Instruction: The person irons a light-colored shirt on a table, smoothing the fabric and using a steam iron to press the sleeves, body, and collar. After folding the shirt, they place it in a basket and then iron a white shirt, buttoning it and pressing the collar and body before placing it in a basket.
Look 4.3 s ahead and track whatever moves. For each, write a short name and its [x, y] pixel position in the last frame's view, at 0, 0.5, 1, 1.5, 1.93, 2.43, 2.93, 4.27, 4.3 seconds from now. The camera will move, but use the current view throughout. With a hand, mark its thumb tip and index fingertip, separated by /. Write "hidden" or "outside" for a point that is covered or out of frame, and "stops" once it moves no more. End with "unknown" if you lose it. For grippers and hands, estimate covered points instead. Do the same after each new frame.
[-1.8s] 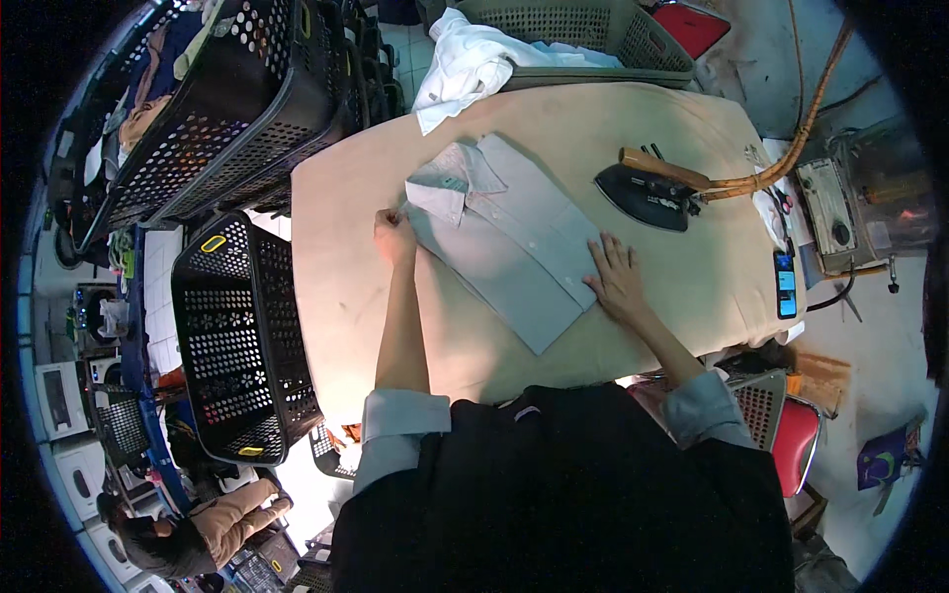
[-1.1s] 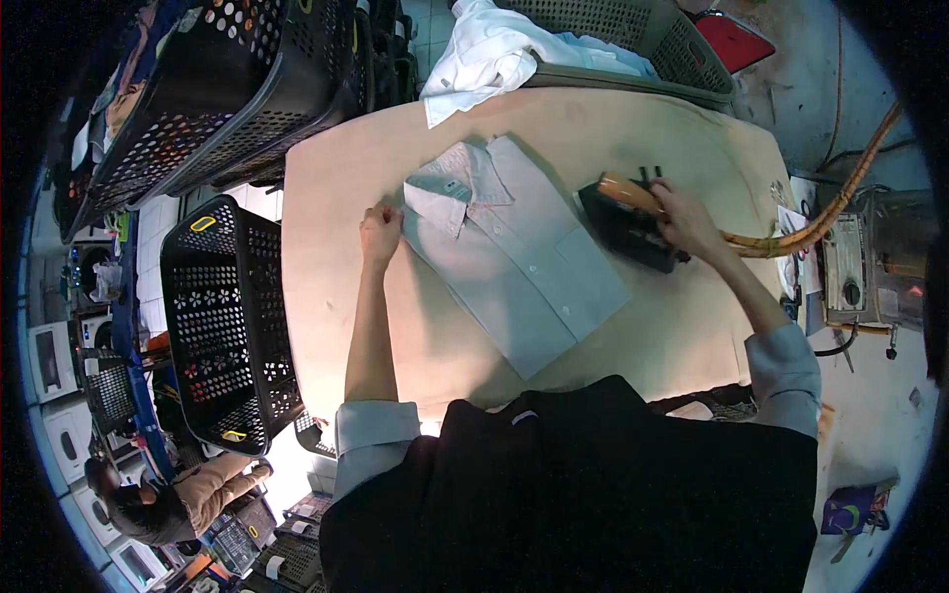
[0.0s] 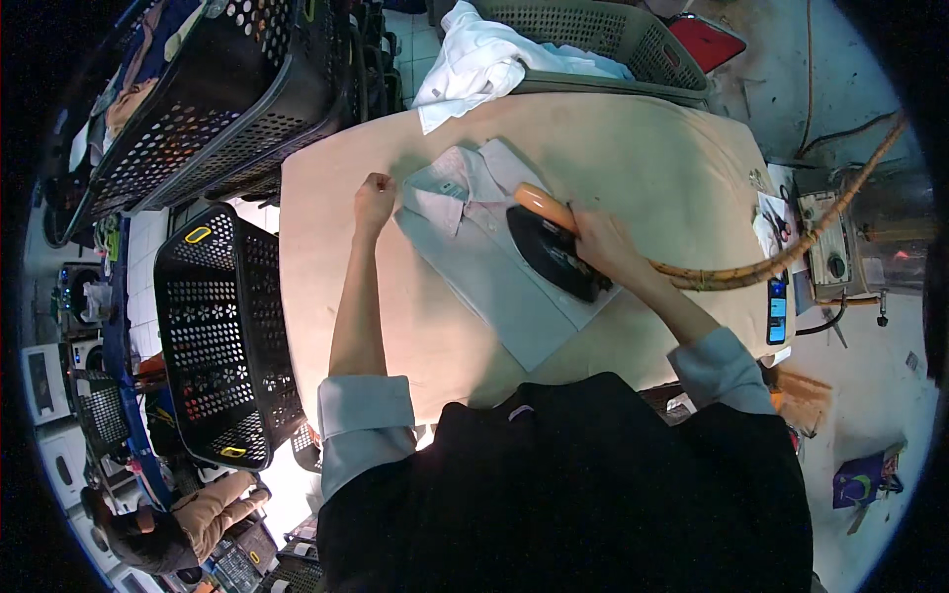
black steam iron with wooden handle: [559, 246] [582, 237] [521, 169] [582, 160] [604, 165] [617, 177] [617, 177] [608, 173] [606, 172]
folded light gray collared shirt: [501, 252] [501, 252] [501, 252] [501, 252] [501, 252] [510, 256] [522, 299] [462, 281] [462, 281]
left hand: [392, 180]/[387, 179] [430, 165]/[421, 162] [424, 155]/[417, 154] [410, 232]/[391, 239] [402, 223]/[382, 225] [499, 381]/[509, 382] [455, 242]/[486, 231] [399, 369]/[395, 375] [398, 368]/[394, 374]
right hand: [583, 230]/[580, 217] [613, 228]/[611, 218] [545, 154]/[541, 145] [600, 151]/[606, 137] [628, 160]/[635, 138] [564, 319]/[565, 309] [575, 354]/[599, 280] [628, 159]/[623, 138] [627, 160]/[621, 140]

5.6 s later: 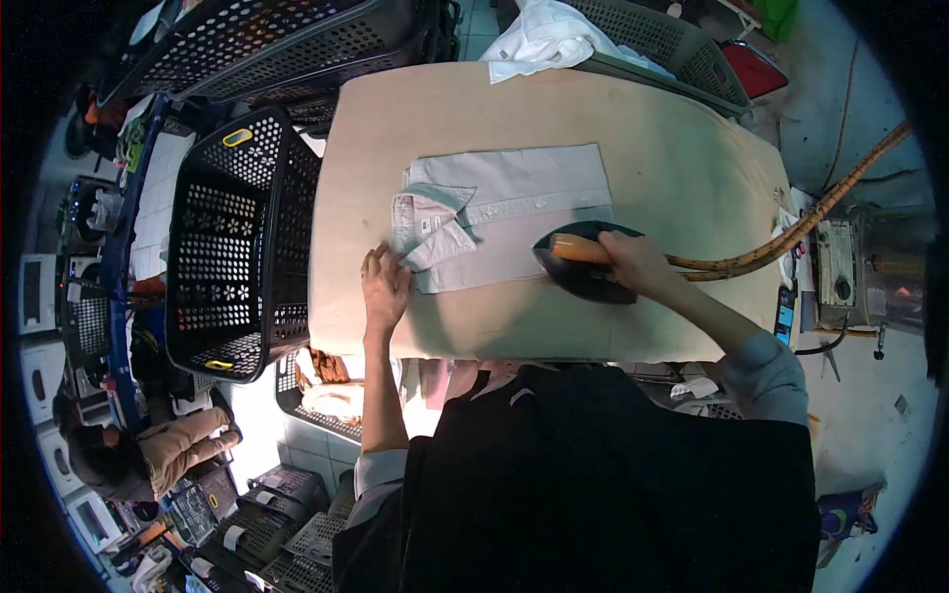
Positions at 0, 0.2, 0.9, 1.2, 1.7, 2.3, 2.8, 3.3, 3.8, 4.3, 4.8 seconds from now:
black steam iron with wooden handle: [590, 261] [588, 247] [566, 195] [583, 178] [565, 177] [459, 271] [584, 268] [555, 193] [570, 155] [673, 172] [698, 182]
folded light gray collared shirt: [504, 216] [504, 216] [504, 216] [504, 216] [504, 216] [504, 216] [504, 216] [504, 216] [504, 216] [504, 216] [525, 215]
left hand: [402, 269]/[397, 252] [400, 266]/[396, 255] [383, 297]/[378, 294] [425, 297]/[416, 298] [414, 302]/[407, 301] [349, 308]/[352, 310] [349, 318]/[351, 318] [360, 287]/[361, 289] [387, 286]/[386, 283] [478, 272]/[476, 265] [564, 297]/[555, 260]
right hand: [612, 253]/[605, 241] [613, 238]/[609, 223] [584, 171]/[574, 159] [606, 155]/[595, 145] [590, 159]/[578, 148] [462, 282]/[464, 275] [601, 268]/[595, 257] [569, 173]/[558, 163] [581, 133]/[565, 123] [691, 164]/[693, 148] [600, 189]/[607, 174]

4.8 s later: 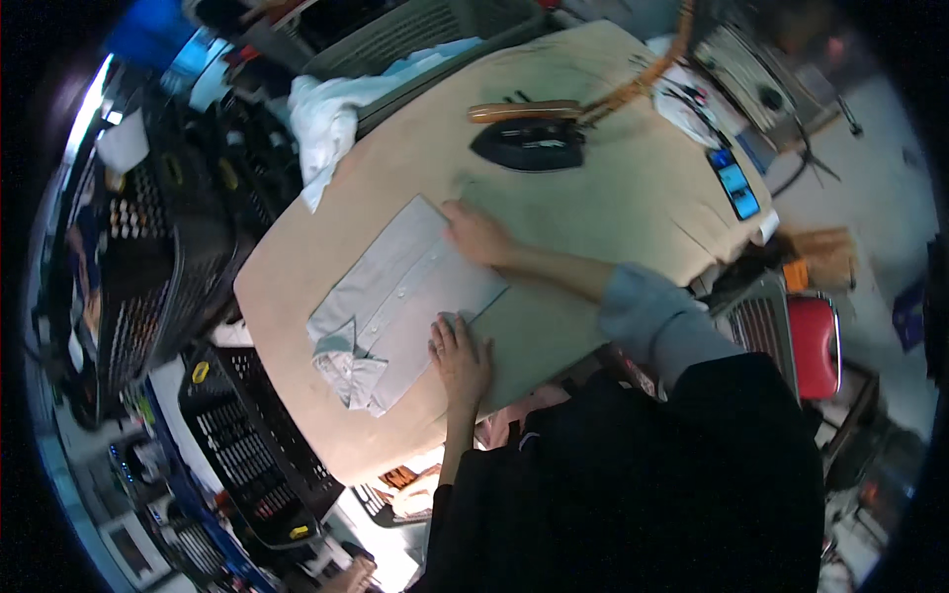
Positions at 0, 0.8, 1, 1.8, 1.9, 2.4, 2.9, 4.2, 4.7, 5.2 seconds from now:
folded light gray collared shirt: [406, 302] [540, 347] [673, 373] [704, 377] [705, 377] [703, 374] [710, 381] stops
left hand: [490, 340]/[460, 315] [513, 299]/[539, 297] [594, 294]/[610, 299] [678, 328]/[657, 314] [676, 328]/[654, 314] [668, 335]/[654, 310] [695, 406]/[695, 393] [509, 459]/[505, 445] [514, 479]/[507, 465] [488, 460]/[481, 449]
right hand: [451, 227]/[451, 205] [609, 375]/[633, 322] [735, 437]/[754, 409] [729, 418]/[727, 422] [729, 418]/[728, 423] [721, 405]/[733, 410] [752, 483]/[752, 479] [670, 454]/[670, 454] [659, 475]/[660, 473] [611, 488]/[613, 482]

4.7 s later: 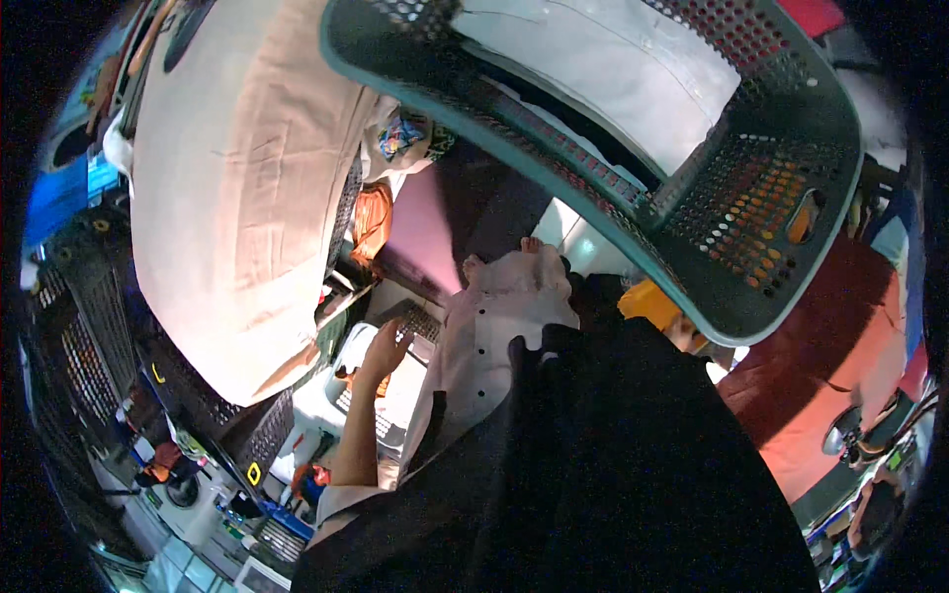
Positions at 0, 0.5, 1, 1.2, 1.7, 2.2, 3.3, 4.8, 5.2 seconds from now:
black steam iron with wooden handle: [184, 30] [184, 30] [184, 30] [184, 30] [181, 39] [199, 4] hidden hidden [160, 26]
white collared shirt: [117, 145] [117, 145] [117, 145] [117, 145] [117, 145] [117, 145] hidden [106, 274] [227, 205]
black plastic hanger: hidden [501, 287] [229, 285] [168, 218] [191, 184] [206, 208] [150, 267] stops
left hand: [410, 335]/[402, 319] [306, 316]/[299, 305] [223, 355]/[215, 351] [209, 356]/[206, 352] [165, 273]/[158, 270] [183, 260]/[177, 256] [143, 260]/[158, 251] [88, 277]/[92, 270] [184, 218]/[190, 221]
right hand: [670, 270]/[673, 267] [584, 308]/[587, 297] [317, 299]/[302, 270] [217, 202]/[207, 183] [166, 40]/[147, 41] [177, 0]/[163, 3] unknown

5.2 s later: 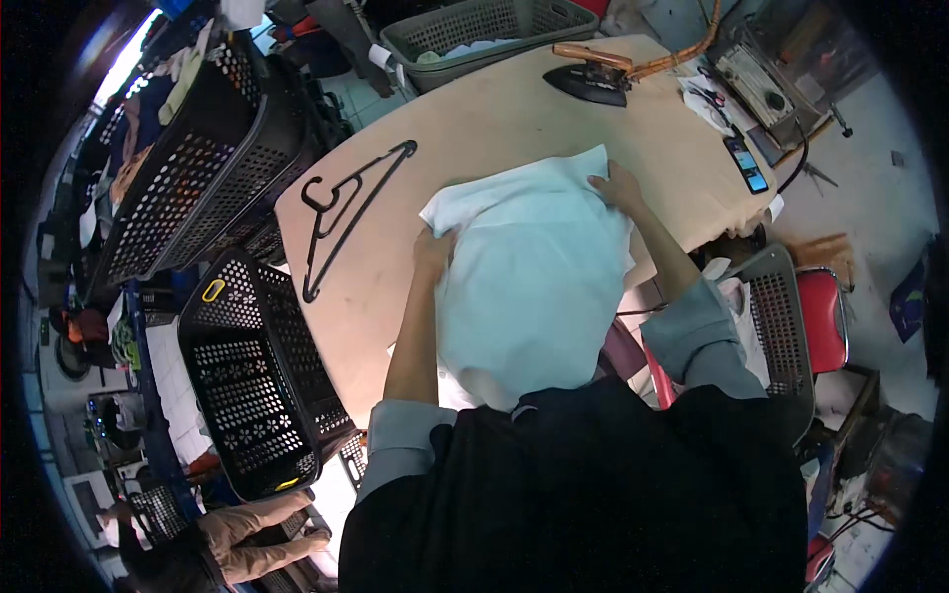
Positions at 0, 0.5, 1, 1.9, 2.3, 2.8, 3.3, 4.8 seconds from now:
black steam iron with wooden handle: [589, 79] [589, 79] [589, 79] [586, 93] [540, 133] [495, 128] [605, 122] [614, 84]
white collared shirt: [526, 282] [487, 267] [540, 231] [538, 203] [536, 202] [529, 201] [529, 201] [507, 157]
black plastic hanger: [346, 211] [346, 211] [346, 211] [346, 211] [346, 211] [358, 198] [337, 194] [327, 201]
left hand: [453, 232]/[432, 228] [295, 284]/[279, 236] [459, 170]/[447, 164] [444, 156]/[438, 160] [431, 144]/[429, 148] [362, 211]/[350, 202] [342, 203]/[327, 196] [359, 124]/[350, 124]
right hand: [592, 182]/[605, 175] [728, 202]/[716, 183] [623, 150]/[630, 130] [611, 90]/[599, 77] [555, 134]/[545, 126] [508, 120]/[494, 117] [633, 117]/[622, 106] [750, 85]/[740, 82]

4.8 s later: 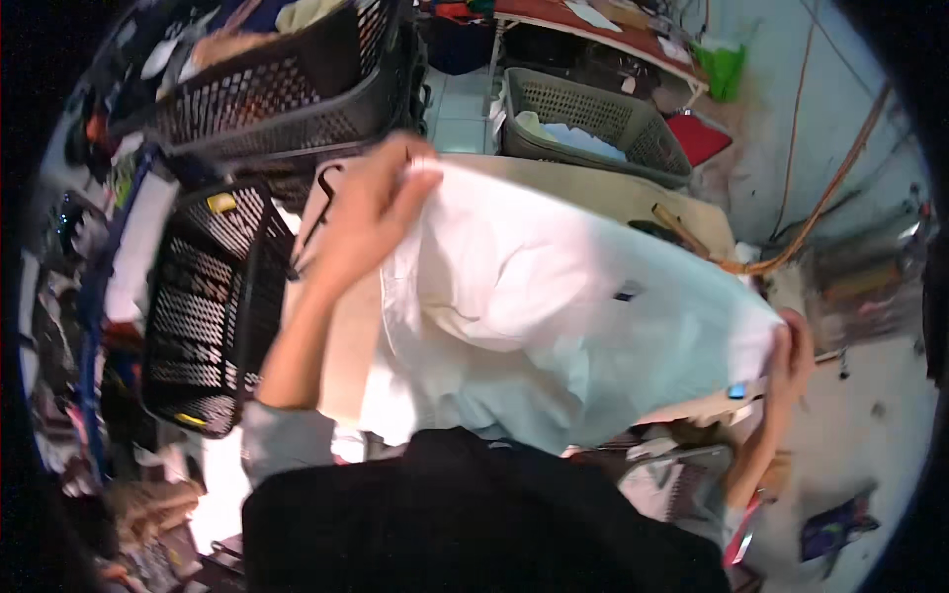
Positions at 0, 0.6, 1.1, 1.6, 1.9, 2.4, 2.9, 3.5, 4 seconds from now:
white collared shirt: [549, 319] [516, 345] [535, 386] [537, 378] [542, 375] [553, 364] [532, 360] [538, 361] [527, 368]
left hand: [434, 184]/[426, 175] [400, 180]/[396, 172] [526, 269]/[528, 256] [533, 259]/[530, 271] [532, 261]/[537, 269] [544, 272]/[541, 279] [538, 279]/[535, 274] [530, 297]/[523, 286] [481, 352]/[480, 334]
right hand: [787, 325]/[780, 316] [668, 217]/[672, 211] [594, 309]/[590, 295] [539, 286]/[546, 274] [549, 279]/[557, 270] [550, 273]/[553, 265] [550, 276]/[552, 273] [537, 285]/[538, 281] [534, 331]/[529, 319]

